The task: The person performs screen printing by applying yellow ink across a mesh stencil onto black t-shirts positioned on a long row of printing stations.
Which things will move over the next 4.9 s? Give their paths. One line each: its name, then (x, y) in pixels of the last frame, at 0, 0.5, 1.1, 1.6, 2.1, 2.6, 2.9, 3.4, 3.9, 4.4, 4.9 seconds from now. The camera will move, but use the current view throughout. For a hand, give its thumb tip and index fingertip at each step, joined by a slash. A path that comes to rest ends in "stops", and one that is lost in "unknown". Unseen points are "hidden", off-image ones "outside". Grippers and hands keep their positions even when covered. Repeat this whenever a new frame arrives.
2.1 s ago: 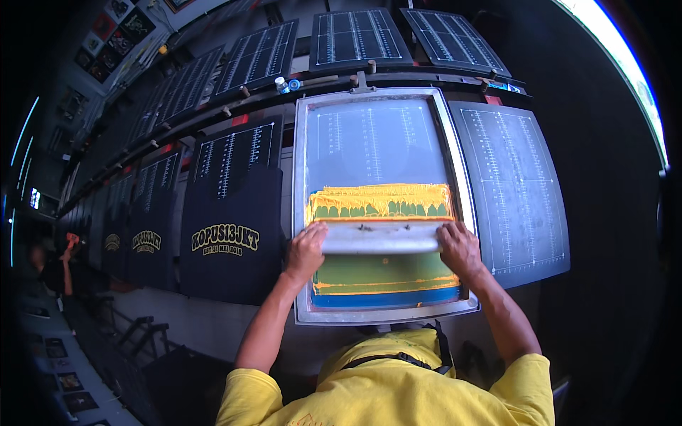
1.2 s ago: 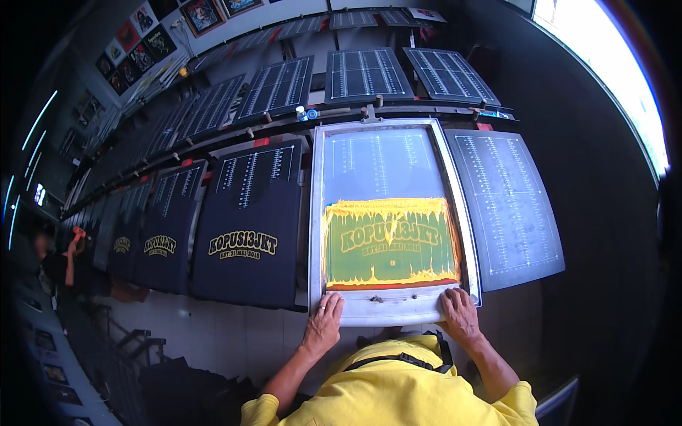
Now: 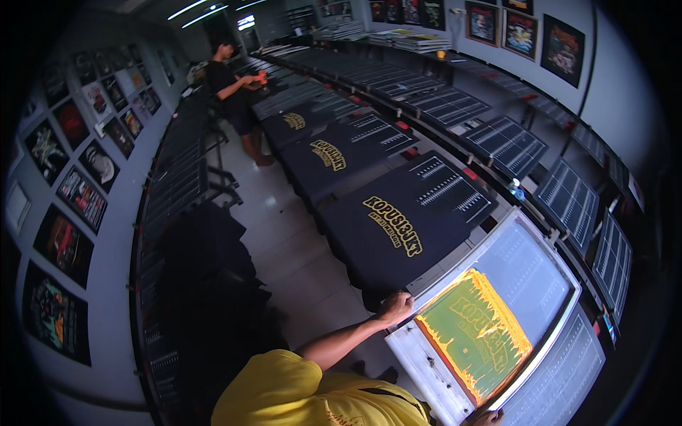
aluminum screen frame with yellow ink: (492, 317) (489, 304) (316, 300) (46, 282) (66, 377) hidden hidden hidden hidden hidden hidden
left hand: (411, 298)/(407, 302) (403, 292)/(399, 300) (203, 323)/(212, 326) (67, 372)/(74, 374) unknown
right hand: (483, 407)/(498, 399) (502, 393)/(511, 388) outside unknown

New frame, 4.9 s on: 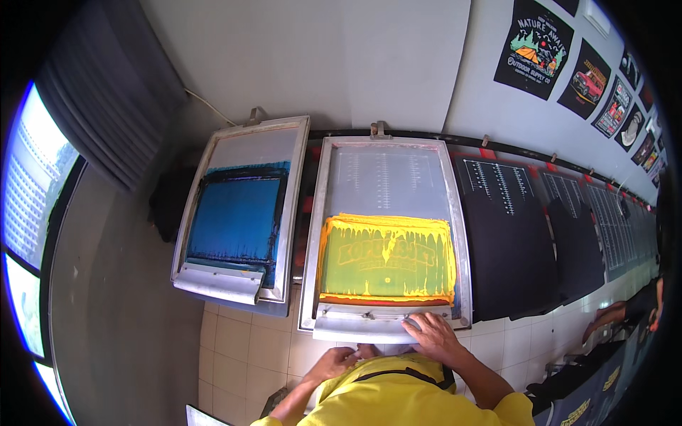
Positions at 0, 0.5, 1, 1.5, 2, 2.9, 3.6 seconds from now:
metal squeegee with yellow ink: (382, 323) (386, 313) (389, 266) (388, 222) (389, 299) (385, 326) (389, 326)
left hand: (358, 353)/(358, 357) (372, 330)/(376, 343) (383, 337)/(384, 352) (383, 340)/(383, 351) (383, 338)/(383, 351) (301, 320)/(300, 315) (296, 306)/(295, 304)
right hand: (412, 345)/(407, 323) (411, 321)/(410, 307) (422, 274)/(424, 265) (414, 231)/(414, 217) (420, 307)/(421, 298) (444, 312)/(450, 298) (472, 292)/(471, 286)

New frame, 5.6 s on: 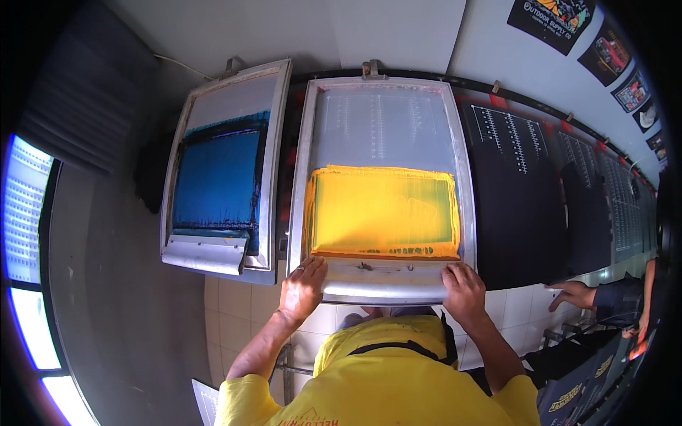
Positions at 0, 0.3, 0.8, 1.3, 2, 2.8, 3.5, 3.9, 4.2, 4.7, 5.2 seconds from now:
metal squeegee with yellow ink: (384, 279) (382, 284) (382, 195) (381, 274) (383, 238) (382, 195) (381, 292) stops
left hand: (314, 283)/(322, 267) (316, 280)/(323, 268) (317, 200)/(324, 194) (315, 273)/(322, 263) (312, 238)/(322, 228) (317, 196)/(325, 190) (315, 303)/(323, 280) (319, 301)/(307, 271) (287, 268)/(287, 268) (285, 258)/(285, 259) (281, 260)/(281, 272)
right hand: (452, 284)/(447, 271) (444, 282)/(442, 272) (447, 206)/(445, 198) (445, 275)/(441, 264) (449, 245)/(444, 236) (446, 203)/(443, 196) (423, 314)/(436, 284) (456, 286)/(463, 270) (475, 263)/(474, 259) (473, 257)/(472, 252) (470, 257)/(470, 251)

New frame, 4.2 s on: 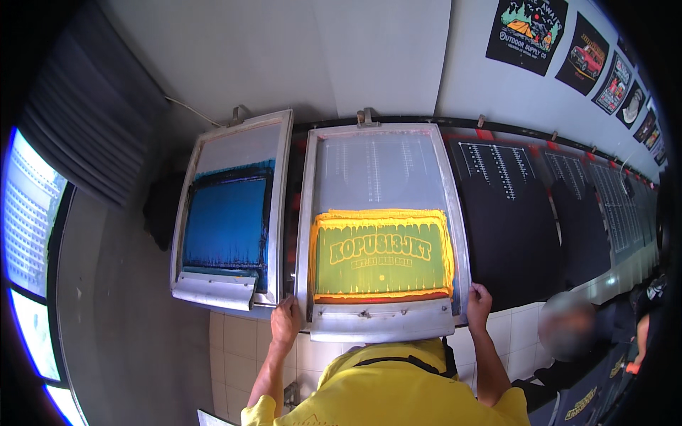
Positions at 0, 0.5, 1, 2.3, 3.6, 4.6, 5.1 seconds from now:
aluminum screen frame with yellow ink: (379, 224) (380, 223) (380, 220) (401, 218) (393, 230) (401, 222) (402, 220)
metal squeegee with yellow ink: (383, 321) (383, 321) (383, 321) (383, 321) (373, 312) (387, 226) (380, 291)
left hand: (293, 300)/(293, 300) (291, 291)/(291, 293) (287, 292)/(287, 304) (329, 272)/(330, 270) (372, 326)/(383, 330) (393, 319)/(398, 324) (390, 317)/(397, 325)
right hand: (472, 286)/(470, 284) (469, 282)/(468, 278) (467, 282)/(466, 277) (482, 279)/(482, 275) (422, 320)/(415, 302) (422, 224)/(422, 213) (419, 294)/(418, 286)

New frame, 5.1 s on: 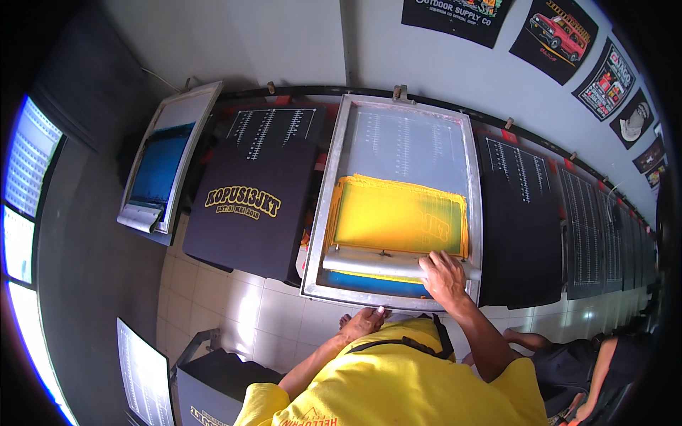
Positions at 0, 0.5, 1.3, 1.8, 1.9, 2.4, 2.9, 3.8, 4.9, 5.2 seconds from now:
metal squeegee with yellow ink: (392, 263) (392, 277) (396, 241) (394, 279) (392, 292) (403, 216) (395, 289) (400, 254) (402, 264) (396, 294)
left hand: (384, 306)/(388, 317) (348, 297)/(348, 272) (339, 234)/(351, 225) (333, 269)/(344, 259) (333, 282)/(342, 271) (347, 207)/(354, 203) (331, 279)/(342, 268) (338, 246)/(348, 239) (337, 256)/(349, 247) (329, 302)/(343, 279)
right hand: (423, 277)/(425, 267) (425, 285)/(422, 274) (455, 249)/(454, 244) (456, 284)/(454, 274) (453, 296)/(452, 288) (461, 225)/(459, 221) (455, 294)/(453, 287) (460, 264)/(460, 258) (460, 273)/(459, 268) (440, 312)/(450, 294)

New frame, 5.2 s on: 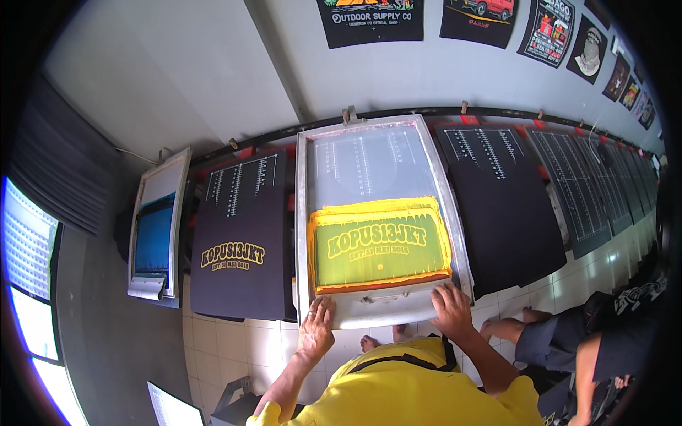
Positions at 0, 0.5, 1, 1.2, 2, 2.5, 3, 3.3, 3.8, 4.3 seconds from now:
left hand: (324, 325)/(331, 302) (313, 309)/(299, 293) (293, 291)/(291, 295) (290, 288)/(289, 300) (294, 282)/(296, 291) (296, 281)/(297, 294) (295, 280)/(297, 291) (292, 281)/(294, 295) (310, 284)/(310, 284) (311, 283)/(311, 283)
right hand: (431, 312)/(435, 293) (465, 279)/(469, 266) (464, 268)/(464, 265) (464, 267)/(463, 264) (466, 261)/(466, 256) (467, 259)/(467, 256) (467, 258)/(467, 255) (467, 257)/(466, 255) (479, 261)/(479, 257) (484, 255)/(484, 252)

